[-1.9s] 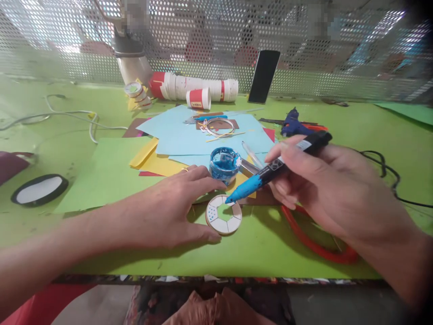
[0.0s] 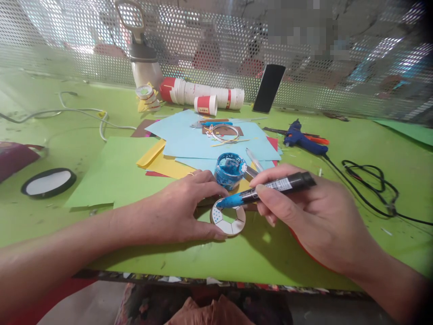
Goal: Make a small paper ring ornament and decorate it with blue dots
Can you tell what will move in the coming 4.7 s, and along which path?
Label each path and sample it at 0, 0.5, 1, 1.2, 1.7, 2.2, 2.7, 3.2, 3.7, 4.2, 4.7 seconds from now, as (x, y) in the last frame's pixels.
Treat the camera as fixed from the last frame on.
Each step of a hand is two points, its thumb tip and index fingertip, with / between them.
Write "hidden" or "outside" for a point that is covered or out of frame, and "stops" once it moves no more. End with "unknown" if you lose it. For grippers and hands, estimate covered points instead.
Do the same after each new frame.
black marker with blue tip: (267, 190) (266, 193) (269, 194) (277, 190) (271, 192) (268, 192) (268, 192) (277, 189) (273, 191) stops
right hand: (253, 189)/(253, 195) (253, 192)/(253, 198) (255, 193)/(256, 195) (261, 188)/(262, 194) (257, 190)/(258, 197) (255, 192)/(256, 195) (251, 193)/(257, 199) (262, 186)/(266, 196) (256, 190)/(260, 196) (253, 191)/(258, 198) (254, 190)/(263, 202)

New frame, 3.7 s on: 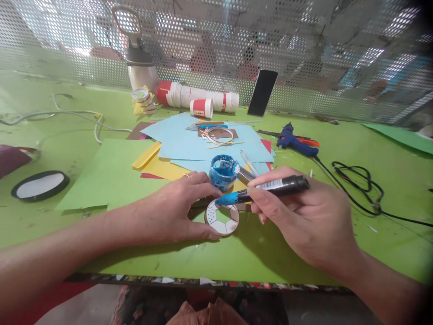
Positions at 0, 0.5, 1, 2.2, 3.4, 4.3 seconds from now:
black marker with blue tip: (262, 191) (261, 193) (261, 193) (265, 193) (265, 200) (299, 165)
right hand: (247, 191)/(251, 196) (244, 191)/(250, 198) (246, 191)/(254, 202) (247, 190)/(254, 200) (245, 197)/(258, 212) (293, 166)/(287, 159)

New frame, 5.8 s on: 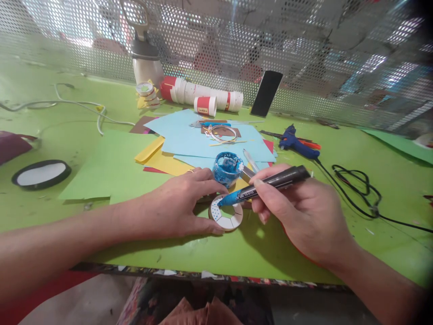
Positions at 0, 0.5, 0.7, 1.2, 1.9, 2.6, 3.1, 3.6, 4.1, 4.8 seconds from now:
black marker with blue tip: (264, 186) (262, 187) (262, 188) (272, 187) (268, 188) (266, 189) (262, 187) (263, 186) (272, 186) (295, 133)
right hand: (252, 185)/(252, 190) (247, 187)/(253, 199) (246, 186)/(253, 199) (256, 184)/(261, 193) (252, 187)/(256, 196) (247, 189)/(258, 201) (239, 188)/(248, 197) (245, 186)/(252, 199) (261, 183)/(259, 187) (287, 128)/(282, 133)

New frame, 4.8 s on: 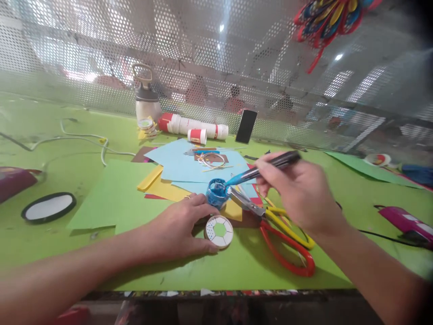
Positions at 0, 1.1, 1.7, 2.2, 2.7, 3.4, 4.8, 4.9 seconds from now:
black marker with blue tip: (262, 169) (260, 187) (256, 203) (250, 207) stops
right hand: (257, 166)/(255, 168) (264, 170)/(259, 184) (253, 198)/(248, 200) (243, 204)/(242, 206) (242, 205)/(240, 209) stops

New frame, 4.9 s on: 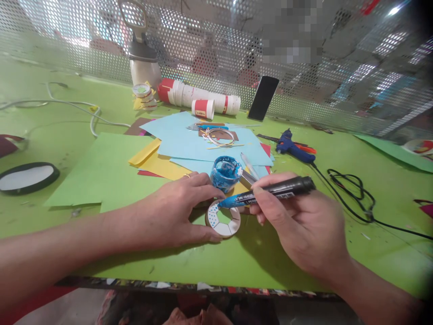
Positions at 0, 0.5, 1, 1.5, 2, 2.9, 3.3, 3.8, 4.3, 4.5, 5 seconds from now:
right hand: (254, 193)/(253, 197) (254, 192)/(255, 200) (263, 186)/(264, 194) (256, 193)/(258, 201) (254, 196)/(255, 201) (252, 194)/(254, 203) (254, 193)/(255, 204) (256, 190)/(258, 199) (253, 190)/(256, 199) (255, 191)/(257, 199) (252, 193)/(255, 202)

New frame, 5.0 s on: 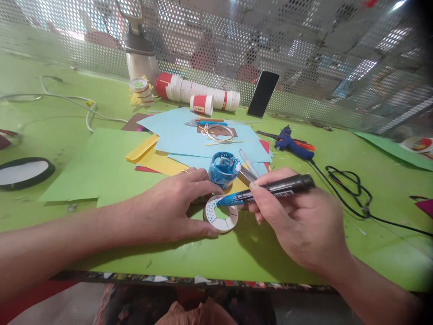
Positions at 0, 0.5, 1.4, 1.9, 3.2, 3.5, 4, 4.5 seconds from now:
black marker with blue tip: (265, 192) (287, 187) (301, 169) (284, 153) (286, 133) (258, 137) (243, 148) (239, 153)
left hand: (221, 229)/(226, 198) (221, 230)/(223, 202) (216, 232)/(216, 199) (202, 238)/(226, 192) (210, 231)/(224, 196) (210, 229)/(221, 201) (209, 228)/(230, 208) (212, 226)/(223, 205)
right hand: (250, 188)/(252, 197) (269, 181)/(271, 188) (310, 150)/(297, 166) (299, 132)/(283, 146) (291, 109)/(279, 132) (256, 132)/(252, 136) (234, 151)/(231, 159) (230, 155)/(229, 161)

